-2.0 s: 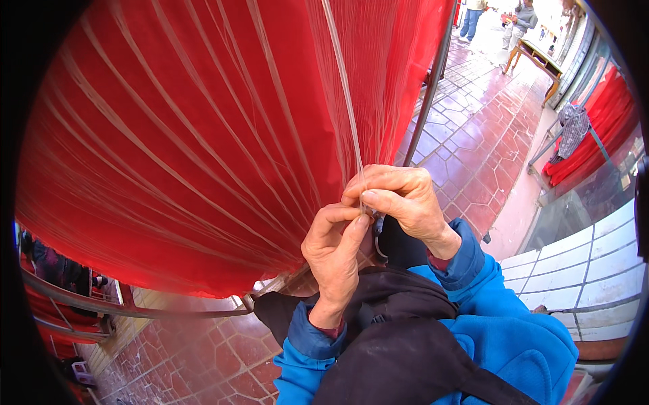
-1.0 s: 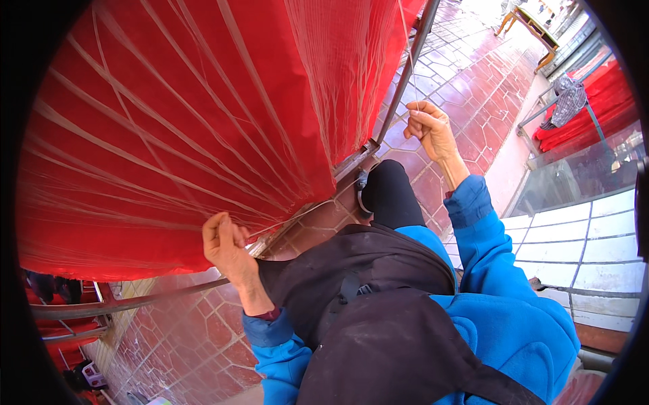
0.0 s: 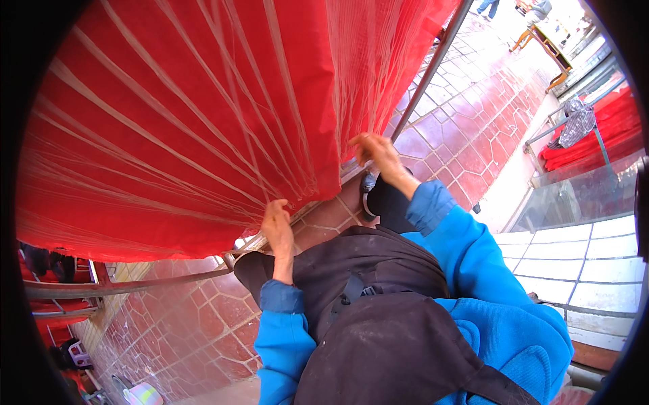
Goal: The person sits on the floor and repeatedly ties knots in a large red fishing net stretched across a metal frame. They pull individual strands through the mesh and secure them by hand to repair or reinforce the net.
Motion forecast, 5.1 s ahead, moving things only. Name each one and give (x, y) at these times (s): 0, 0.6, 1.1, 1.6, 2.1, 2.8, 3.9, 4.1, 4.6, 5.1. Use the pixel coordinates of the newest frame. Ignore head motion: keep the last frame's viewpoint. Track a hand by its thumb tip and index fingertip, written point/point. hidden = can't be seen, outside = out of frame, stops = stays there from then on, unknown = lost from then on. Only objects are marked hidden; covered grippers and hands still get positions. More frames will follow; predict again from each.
pale net strand bundle: hidden hidden hidden hidden hidden hidden (279, 56) (279, 49) (303, 57) (303, 21)
left hand: (275, 204)/(285, 204) (329, 247)/(321, 238) (344, 264)/(331, 249) (350, 268)/(337, 270) (368, 261)/(356, 261) (389, 227)/(378, 231) (313, 104)/(308, 102) (313, 86)/(311, 87) (313, 113)/(316, 109) (307, 210)/(313, 211)
right hand: (364, 134)/(352, 145) (393, 186)/(391, 176) (355, 224)/(354, 219) (354, 270)/(361, 262) (374, 261)/(376, 256) (398, 231)/(398, 228) (327, 121)/(320, 114) (322, 121)/(318, 120) (346, 120)/(341, 125) (359, 133)/(344, 136)

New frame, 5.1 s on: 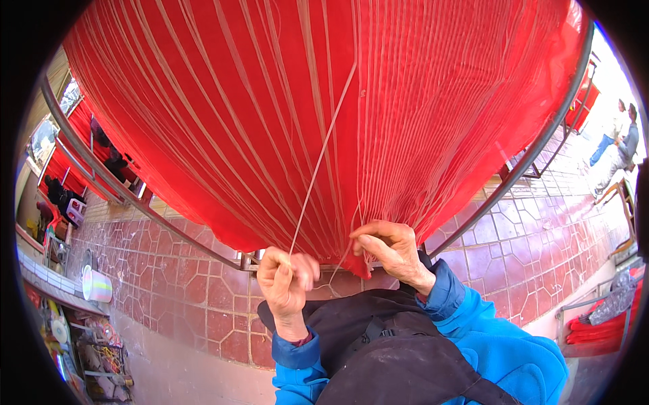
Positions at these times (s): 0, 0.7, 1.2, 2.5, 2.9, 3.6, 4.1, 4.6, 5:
pale net strand bundle: (324, 147) (247, 92) (312, 142) (303, 180) (326, 143) stops
pale net strand bundle: hidden hidden hidden hidden (367, 172) (367, 170) (360, 181) (359, 189) (356, 195)
left hand: (281, 266)/(289, 269) (271, 293)/(276, 288) (324, 265)/(324, 260) (322, 289)/(318, 285) (325, 286)/(316, 277) (366, 206)/(361, 204) (356, 221)/(355, 219) (356, 245)/(355, 244) (339, 273)/(339, 273)
right hand: (361, 238)/(351, 234) (382, 109)/(344, 22) (349, 211)/(329, 197) (365, 268)/(360, 262) (378, 212)/(380, 208) (378, 227)/(378, 221) (386, 224)/(384, 210) (369, 239)/(360, 226) (373, 242)/(368, 219)

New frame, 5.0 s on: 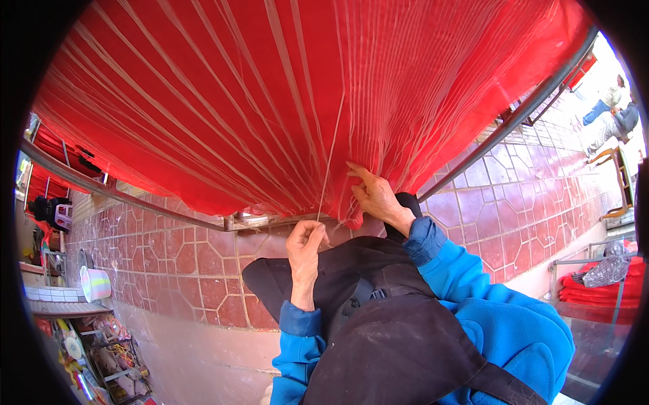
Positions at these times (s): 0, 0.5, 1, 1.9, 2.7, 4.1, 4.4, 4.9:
pale net strand bundle: (335, 137) (334, 132) (342, 139) (357, 88) (329, 2) (263, 139) (241, 170) (246, 148)
left hand: (321, 226)/(322, 226) (312, 253)/(315, 252) (328, 254)/(331, 252) (325, 257)/(328, 256) (325, 251)/(328, 251) (284, 237)/(285, 236) (293, 239)/(299, 245) (298, 250)/(294, 255)
right hand: (357, 188)/(350, 162) (347, 175)/(335, 169) (363, 81)/(324, 76) unknown

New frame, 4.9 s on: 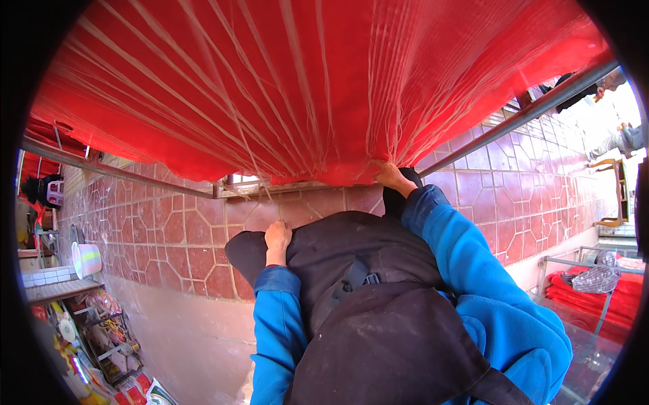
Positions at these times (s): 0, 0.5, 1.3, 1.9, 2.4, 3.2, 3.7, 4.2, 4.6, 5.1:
pale net strand bundle: (234, 111) (257, 107) (302, 78) (302, 78) (302, 78) hidden hidden hidden hidden hidden
thin pale net strand: hidden hidden (362, 102) (362, 102) (351, 115) (347, 135) (345, 136) (346, 129) (341, 126) (353, 116)
left hand: (288, 221)/(284, 226) (299, 220)/(298, 219) (294, 219)/(286, 210) (349, 158)/(344, 147) (345, 162)/(343, 161) (331, 188)/(332, 188) (325, 190)/(327, 190) (311, 207)/(311, 207) (311, 231)/(311, 231) (329, 239)/(327, 239)
right hand: (374, 178)/(367, 163) (355, 183)/(348, 176) (344, 191)/(348, 170) (355, 188)/(345, 184) (357, 185)/(352, 183) (344, 200)/(339, 202) (344, 201)/(343, 208) (358, 183)/(355, 187) (364, 174)/(359, 172) (371, 110)/(329, 94)

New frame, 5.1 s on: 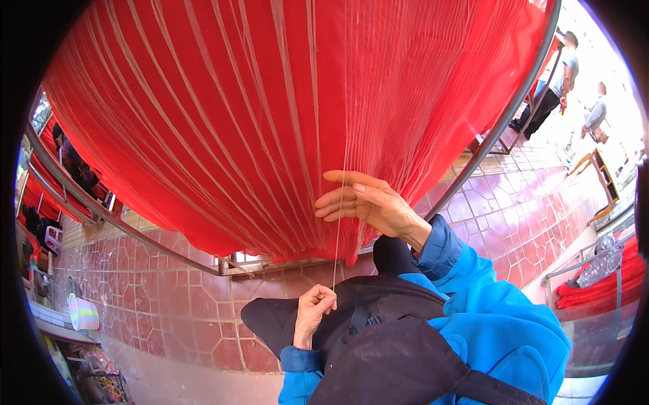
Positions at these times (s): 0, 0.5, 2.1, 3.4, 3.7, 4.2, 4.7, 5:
thin pale net strand: (342, 192) (352, 170) (342, 94) (311, 53) (307, 162) (313, 163) (315, 149) (315, 149)
thin pale net strand: hidden hidden hidden hidden hidden (342, 145) (337, 157) (337, 175)
left hand: (334, 296)/(332, 297) (332, 293)/(331, 295) (322, 273)/(321, 275) (323, 268)/(324, 267) (318, 271)/(319, 268) (315, 265)/(308, 254) (342, 211)/(336, 205) (336, 227)/(335, 225)
right hand: (354, 183)/(325, 175) (380, 132)/(333, 123) unknown

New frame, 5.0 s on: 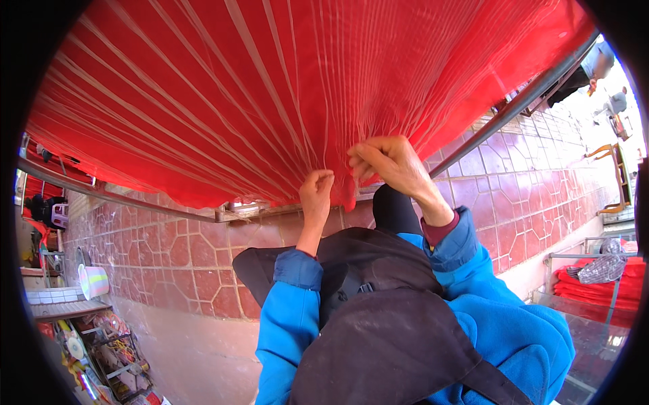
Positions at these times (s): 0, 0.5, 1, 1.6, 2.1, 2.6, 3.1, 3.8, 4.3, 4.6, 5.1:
thin pale net strand: (327, 122) (334, 105) (346, 105) (345, 88) (339, 61) (340, 38) (344, 14) outside (345, 42) (317, 96) (293, 100)
left hand: (331, 176)/(330, 173) (334, 221)/(335, 218) (330, 223)/(330, 219) stops
right hand: (360, 147)/(353, 157) (326, 168)/(309, 150) (335, 178)/(298, 155) (349, 15)/(265, 34) unknown

